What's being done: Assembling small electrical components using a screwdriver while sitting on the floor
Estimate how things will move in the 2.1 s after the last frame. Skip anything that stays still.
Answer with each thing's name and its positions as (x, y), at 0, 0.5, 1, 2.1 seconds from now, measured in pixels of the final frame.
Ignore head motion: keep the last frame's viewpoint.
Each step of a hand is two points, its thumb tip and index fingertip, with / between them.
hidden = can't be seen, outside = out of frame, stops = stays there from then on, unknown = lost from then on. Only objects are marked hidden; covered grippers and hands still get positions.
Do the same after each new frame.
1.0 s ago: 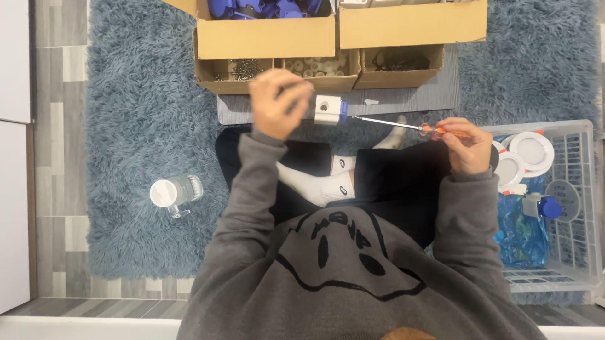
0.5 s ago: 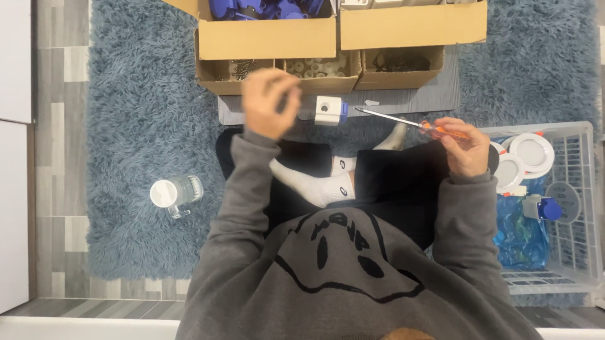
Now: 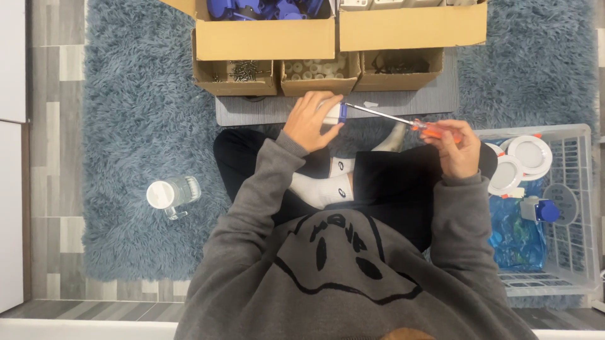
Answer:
left hand: (340, 123)/(341, 94) (339, 126)/(346, 109) stops
right hand: (447, 131)/(443, 121) (453, 129)/(445, 122) (450, 129)/(442, 123) (428, 135)/(429, 122)

